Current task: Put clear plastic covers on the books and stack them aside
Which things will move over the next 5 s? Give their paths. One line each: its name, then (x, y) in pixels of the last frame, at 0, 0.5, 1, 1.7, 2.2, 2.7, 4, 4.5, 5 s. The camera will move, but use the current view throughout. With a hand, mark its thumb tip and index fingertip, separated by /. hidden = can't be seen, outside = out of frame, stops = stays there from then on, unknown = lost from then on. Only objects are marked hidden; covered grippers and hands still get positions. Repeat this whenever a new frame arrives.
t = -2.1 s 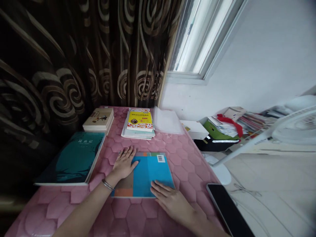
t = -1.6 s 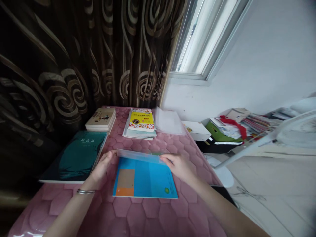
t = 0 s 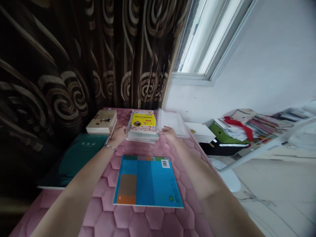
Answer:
clear plastic book cover: (145, 137) (145, 145) stops
left hand: (127, 133)/(127, 130) (136, 183)/(140, 171) (127, 206)/(137, 185) (131, 203)/(136, 189) (124, 184)/(125, 189) (130, 180)/(130, 173) (123, 178)/(121, 172) (127, 161)/(128, 161) (126, 133)/(125, 133)
right hand: (159, 130)/(161, 126) (166, 162)/(161, 158) (171, 207)/(163, 193) (171, 201)/(164, 196) (172, 186)/(170, 189) (173, 166)/(172, 166) (155, 170)/(152, 159) (130, 175)/(130, 161) (131, 169)/(130, 155)

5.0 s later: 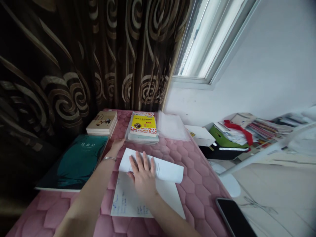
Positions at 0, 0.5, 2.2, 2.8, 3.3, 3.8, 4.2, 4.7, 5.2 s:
left hand: (126, 134)/(125, 134) (124, 144)/(129, 144) (127, 156)/(123, 152) (130, 159)/(122, 153) (128, 158)/(121, 154) stops
right hand: (131, 171)/(130, 156) (131, 173)/(128, 159) (166, 155)/(169, 149) (170, 157)/(175, 145) (171, 157)/(171, 152) (169, 158)/(172, 163) (169, 158)/(171, 154) (170, 158)/(171, 157) (173, 163)/(177, 168)

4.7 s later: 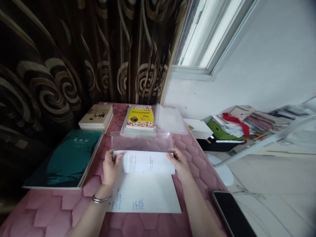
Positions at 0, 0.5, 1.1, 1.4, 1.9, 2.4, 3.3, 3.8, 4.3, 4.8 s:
right hand: (166, 153)/(168, 152) (169, 159)/(174, 163) (168, 157)/(176, 162) (168, 159)/(171, 158) (169, 155)/(170, 156) (168, 154)/(169, 153) (167, 157)/(167, 155) (167, 153)/(166, 154) (164, 156)/(165, 152) unknown

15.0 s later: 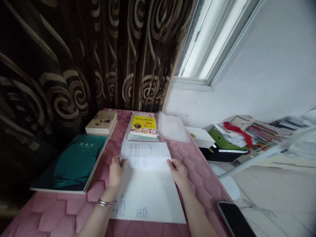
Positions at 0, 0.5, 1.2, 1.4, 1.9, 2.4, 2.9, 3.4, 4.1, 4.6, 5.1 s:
blue and orange textbook: (147, 177) (146, 178) (147, 173) (147, 172) (147, 174) (143, 194) (144, 192) (143, 189) stops
clear plastic book cover: (146, 146) (146, 146) (147, 140) (148, 140) (147, 142) (143, 159) stops
left hand: (125, 159)/(121, 158) (123, 158)/(118, 153) (129, 163)/(124, 156) (155, 218)/(157, 197) (156, 227)/(162, 212) unknown
right hand: (168, 160)/(170, 166) (169, 160)/(170, 164) (168, 152)/(168, 156) (167, 149)/(167, 154) (167, 149)/(167, 153) (165, 165)/(166, 166) (165, 164)/(168, 160) (147, 181)/(149, 168) (147, 180)/(150, 168) (141, 159)/(147, 152) (154, 159)/(161, 152)

